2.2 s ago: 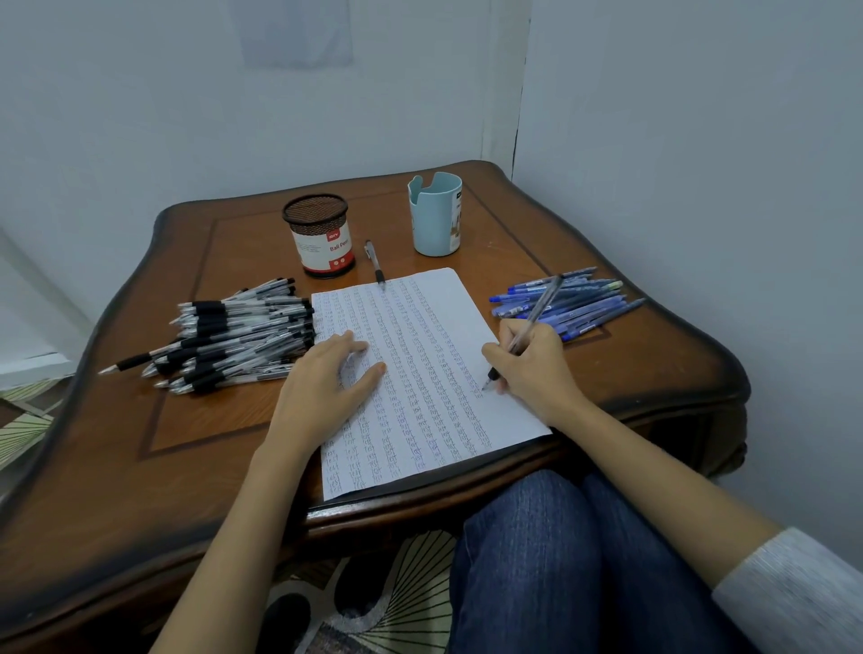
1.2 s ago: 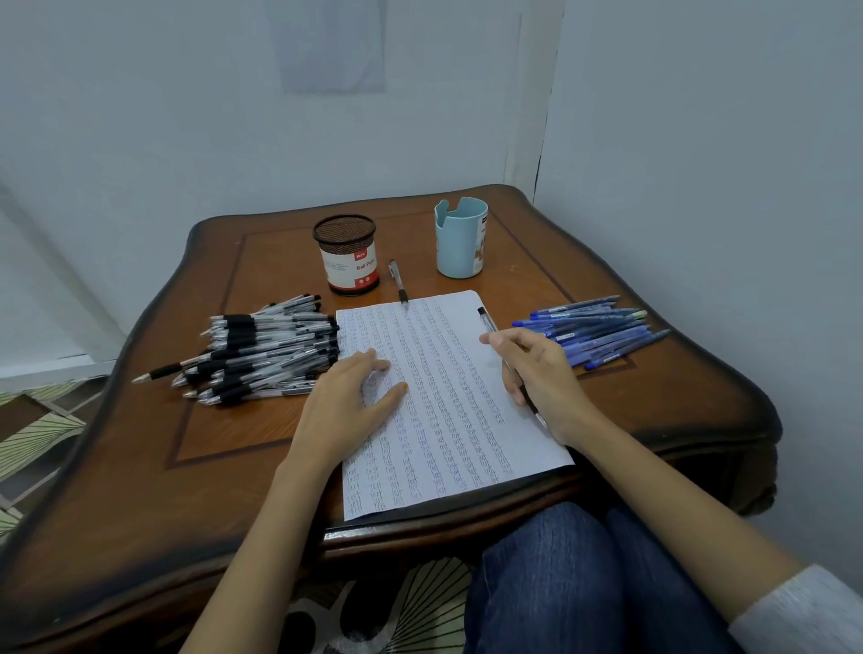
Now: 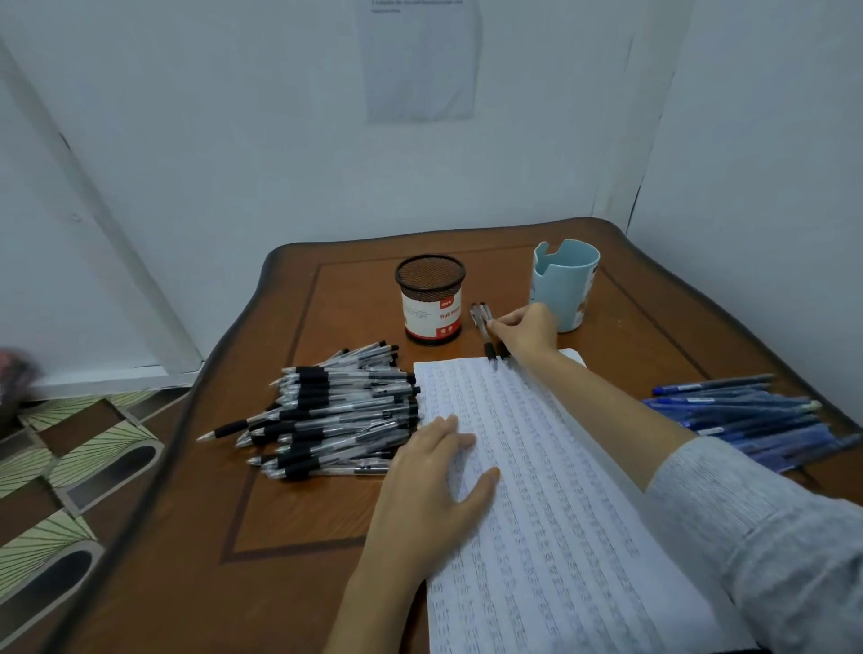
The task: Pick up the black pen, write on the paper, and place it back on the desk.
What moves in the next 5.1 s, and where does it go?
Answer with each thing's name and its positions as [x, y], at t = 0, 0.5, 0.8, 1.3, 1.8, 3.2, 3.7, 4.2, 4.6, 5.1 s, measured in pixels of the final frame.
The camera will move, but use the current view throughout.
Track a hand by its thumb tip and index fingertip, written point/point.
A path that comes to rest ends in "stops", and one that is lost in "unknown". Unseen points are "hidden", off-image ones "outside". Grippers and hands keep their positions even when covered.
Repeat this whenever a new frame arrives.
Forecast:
black pen with clear barrel: hidden hidden [344, 361] [433, 327] [591, 382] [705, 489] [705, 489] [708, 489] [714, 487] [735, 490]
right hand: [492, 321]/[496, 321] [404, 342]/[397, 329] [386, 350]/[384, 349] [470, 280]/[459, 288] [581, 308]/[554, 318] [650, 499]/[691, 533] [645, 502]/[679, 533] [648, 502]/[683, 534] [651, 499]/[687, 532] [672, 443]/[680, 497]

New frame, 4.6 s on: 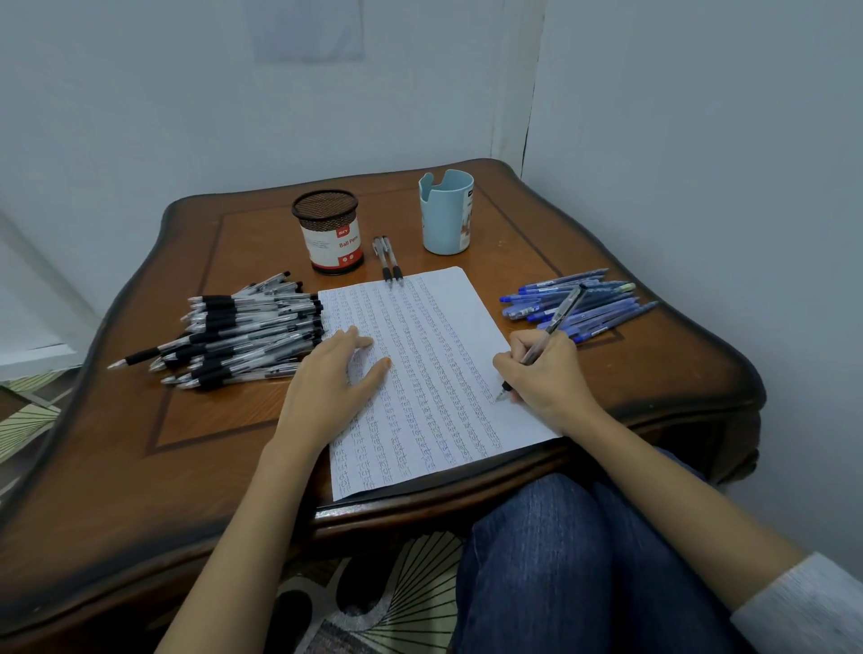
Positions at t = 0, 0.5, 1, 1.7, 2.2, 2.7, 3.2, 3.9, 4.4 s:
black pen with clear barrel: [542, 340] [550, 336] [506, 356] [449, 321] [409, 257] [392, 259] stops
black pen with clear barrel: hidden hidden hidden hidden hidden hidden [262, 301] [379, 200] [499, 287]
right hand: [503, 360]/[522, 373] [511, 311]/[514, 347] [485, 323]/[491, 333] [430, 303]/[426, 281] [398, 240]/[408, 238] [380, 244]/[380, 245] [306, 300]/[304, 297] [423, 183]/[409, 189] [487, 220]/[471, 225]

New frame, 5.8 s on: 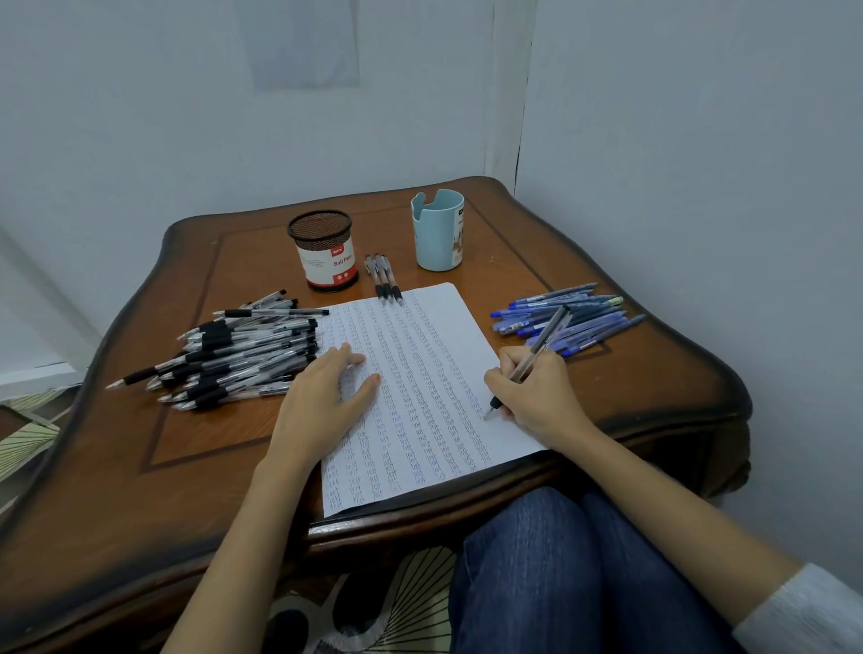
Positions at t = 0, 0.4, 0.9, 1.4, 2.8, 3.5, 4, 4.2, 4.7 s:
black pen with clear barrel: [526, 361] [525, 363] [526, 362] [528, 361] [438, 325] [400, 276] [395, 266] stops
black pen with clear barrel: [270, 313] [270, 313] [270, 313] [270, 313] [270, 313] [270, 313] [270, 313] [270, 313] [287, 301]
right hand: [495, 376]/[518, 389] [492, 378]/[517, 389] [495, 377]/[518, 385] [496, 377]/[517, 386] [428, 325]/[424, 333] [380, 277]/[401, 289] [369, 282]/[390, 275] [341, 288]/[344, 284] [329, 299]/[328, 297]

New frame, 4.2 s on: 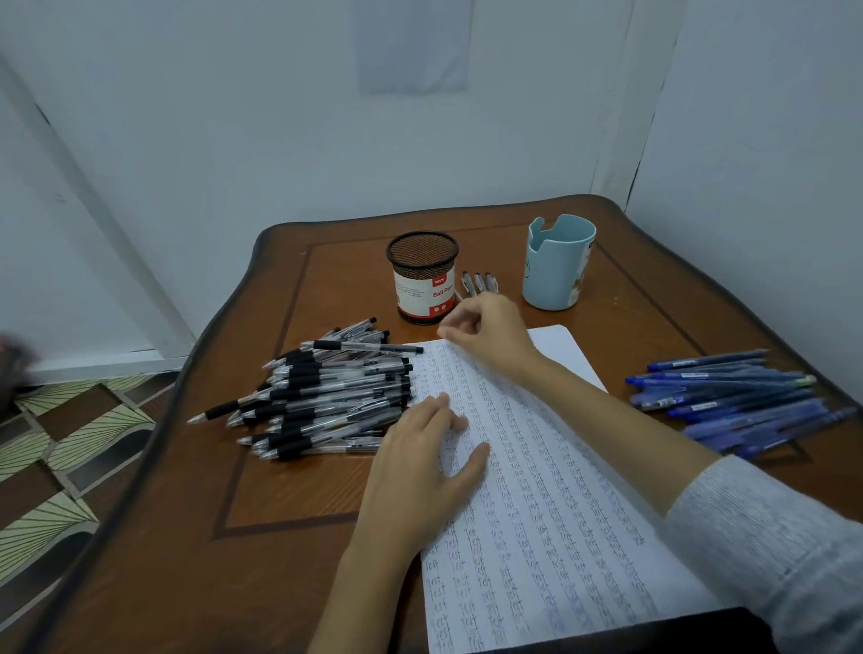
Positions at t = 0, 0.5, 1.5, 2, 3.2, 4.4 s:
black pen with clear barrel: [361, 347] [381, 338] [664, 410] [725, 470] [727, 487] [730, 489]
left hand: [490, 443]/[474, 418] [490, 441]/[469, 401] [483, 446]/[467, 419] [474, 451]/[473, 442] [466, 457]/[473, 439] [486, 463]/[474, 447]
right hand: [440, 325]/[442, 320] [427, 338]/[425, 335] [621, 334]/[597, 324] [657, 403]/[668, 457] [639, 472]/[693, 514] [640, 479]/[700, 514]

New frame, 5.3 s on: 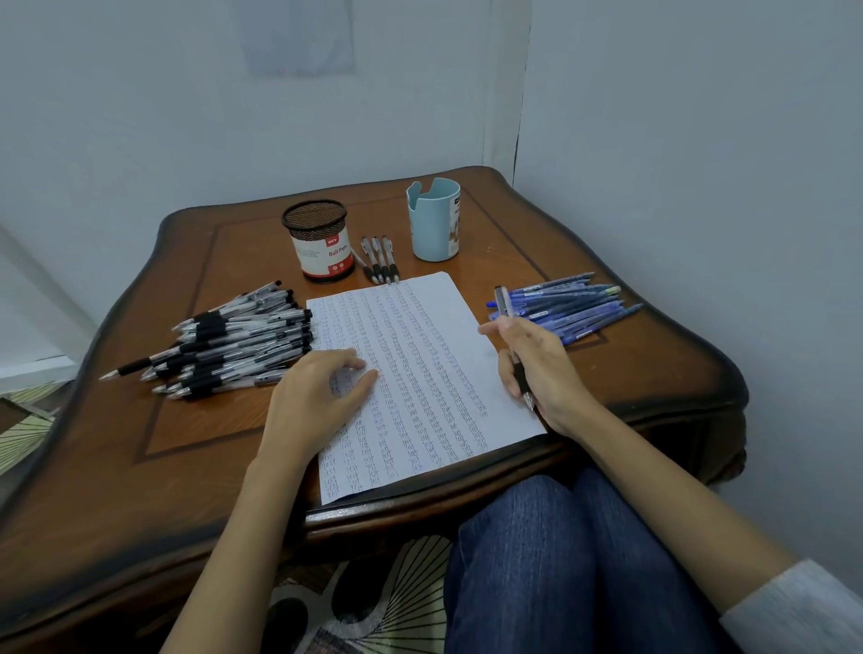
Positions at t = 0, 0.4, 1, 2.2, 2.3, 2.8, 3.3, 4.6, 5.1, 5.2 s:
black pen with clear barrel: [516, 351] [509, 355] [461, 320] [382, 260] [384, 260] [393, 258] stops
black pen with clear barrel: hidden hidden hidden [250, 321] [250, 321] [247, 322] [284, 233] [495, 320] [515, 338] [517, 342]
left hand: [372, 376]/[364, 366] [372, 376]/[364, 366] [371, 370]/[361, 357] [373, 362]/[359, 339] [372, 363]/[359, 340] [372, 359]/[359, 338] [372, 361]/[358, 340] [390, 375]/[375, 353] [390, 382]/[379, 355] [388, 382]/[379, 355]
right hand: [507, 313]/[479, 333] [495, 318]/[475, 342] [458, 318]/[448, 324] [375, 250]/[373, 246] [352, 264]/[348, 259] [303, 313]/[301, 311] [344, 243]/[340, 248] [455, 306]/[468, 328] [460, 349]/[497, 373] [473, 356]/[501, 374]

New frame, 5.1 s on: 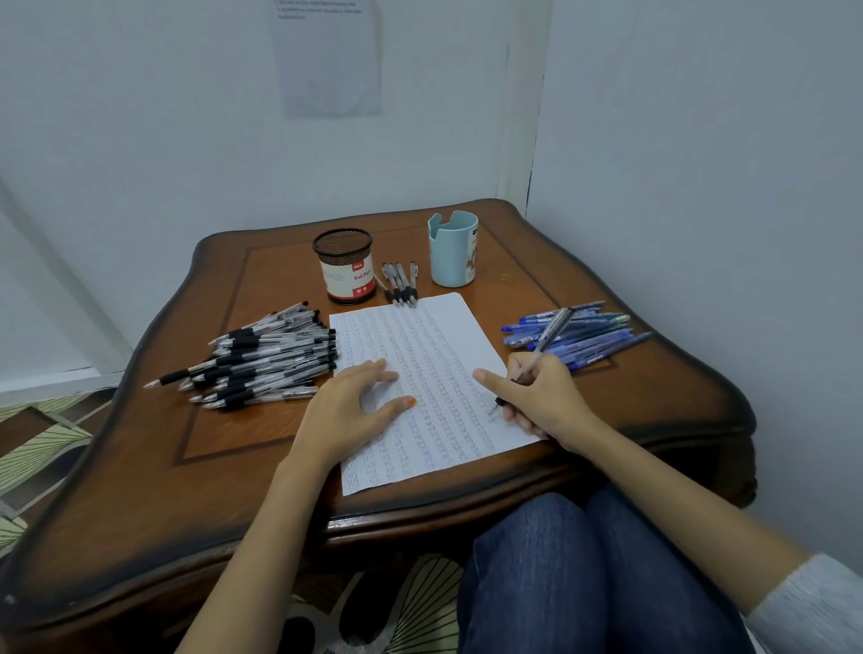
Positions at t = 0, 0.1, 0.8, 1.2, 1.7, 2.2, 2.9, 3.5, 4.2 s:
black pen with clear barrel: [531, 360] [533, 364] [532, 366] [533, 366] [537, 366] [535, 366] [522, 365] [464, 334] [396, 268]
left hand: [411, 399]/[400, 374] [409, 400]/[400, 374] [411, 400]/[400, 373] [411, 400]/[400, 372] [411, 401]/[400, 373] [411, 401]/[400, 374] [411, 401]/[400, 373] [408, 392]/[394, 366] [401, 385]/[390, 359]
right hand: [478, 370]/[513, 394] [489, 377]/[517, 395] [493, 387]/[515, 397] [497, 387]/[524, 395] [498, 386]/[524, 394] [498, 387]/[522, 394] [499, 352]/[497, 338] [465, 347]/[448, 334] [398, 277]/[403, 274]

